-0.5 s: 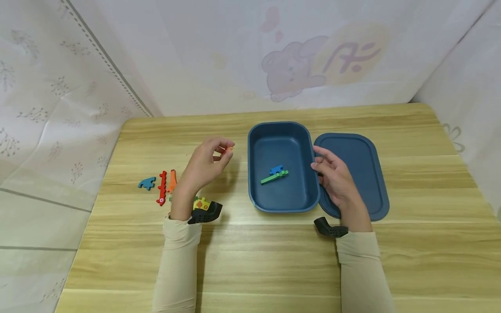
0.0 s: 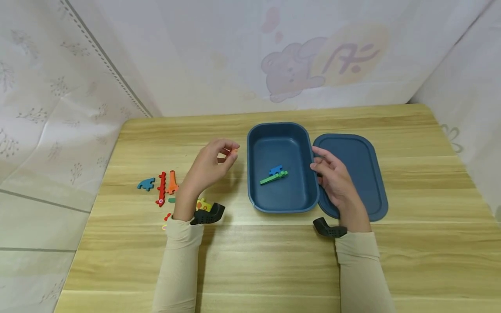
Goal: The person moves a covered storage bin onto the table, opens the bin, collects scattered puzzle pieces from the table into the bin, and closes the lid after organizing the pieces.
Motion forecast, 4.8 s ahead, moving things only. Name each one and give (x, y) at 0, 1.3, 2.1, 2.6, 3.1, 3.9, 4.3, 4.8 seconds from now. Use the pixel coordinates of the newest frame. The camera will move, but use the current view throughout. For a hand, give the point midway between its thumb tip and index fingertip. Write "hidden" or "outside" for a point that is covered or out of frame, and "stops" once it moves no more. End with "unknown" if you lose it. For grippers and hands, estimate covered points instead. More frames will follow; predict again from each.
pink and orange puzzle piece: (234, 151) (235, 151) (241, 153) (246, 152) (251, 155) (255, 158) (258, 160) (264, 163)
left hand: (247, 152) (248, 152) (256, 153) (260, 154) (264, 157) (269, 160) (274, 162) (278, 164)

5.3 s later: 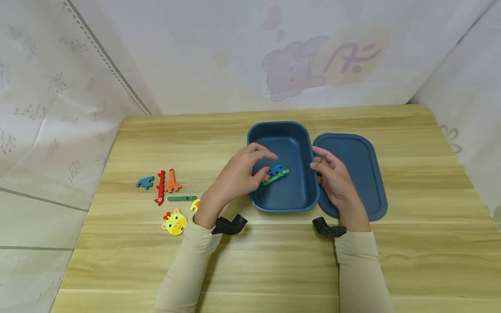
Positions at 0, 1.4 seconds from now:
left hand: (282, 164) (266, 160)

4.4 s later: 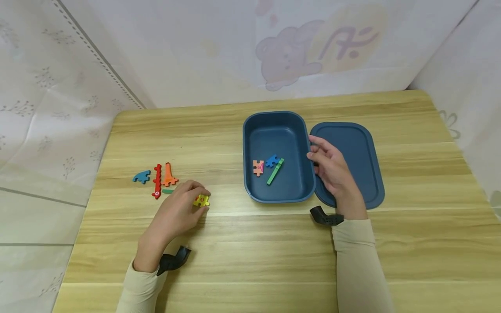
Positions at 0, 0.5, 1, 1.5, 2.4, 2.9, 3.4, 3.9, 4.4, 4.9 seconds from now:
yellow puzzle piece: (201, 201) (202, 200) (203, 183) (211, 153) (214, 155) (227, 155) (235, 152) (246, 154) (251, 155) (254, 153)
left hand: (217, 204) (216, 203) (215, 187) (227, 157) (230, 157) (242, 157) (249, 155) (258, 158) (265, 158) (267, 156)

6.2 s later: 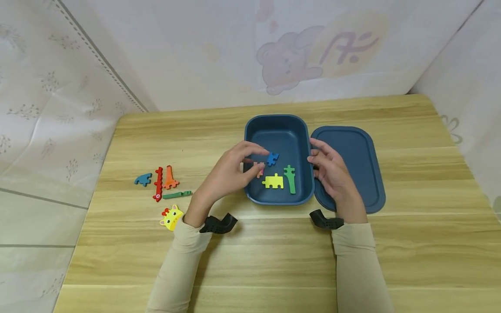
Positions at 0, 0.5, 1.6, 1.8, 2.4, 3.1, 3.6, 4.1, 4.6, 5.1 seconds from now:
left hand: (274, 162) (266, 159) (216, 150) (206, 150) (176, 154) (157, 168) (157, 176) (157, 178) (158, 178) (158, 174)

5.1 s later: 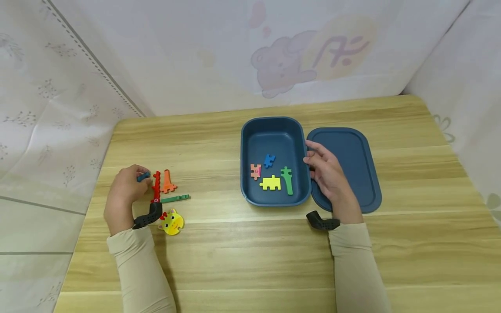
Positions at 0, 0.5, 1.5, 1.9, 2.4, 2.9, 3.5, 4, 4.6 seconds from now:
teal-blue tapered puzzle piece: (143, 177) (139, 172) (146, 155) (151, 150) (170, 147) (196, 146) (211, 145) (227, 144) (238, 145)
left hand: (156, 178) (153, 169) (159, 154) (165, 149) (183, 146) (208, 147) (224, 146) (238, 145) (249, 146)

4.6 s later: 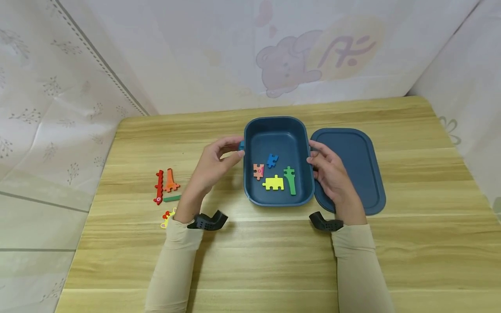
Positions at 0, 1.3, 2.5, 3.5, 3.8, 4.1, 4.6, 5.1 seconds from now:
teal-blue tapered puzzle piece: (242, 145) (261, 159) (271, 170) stops
left hand: (252, 146) (273, 159) (253, 150) (217, 155) (202, 159) (194, 162) (189, 171) (187, 175)

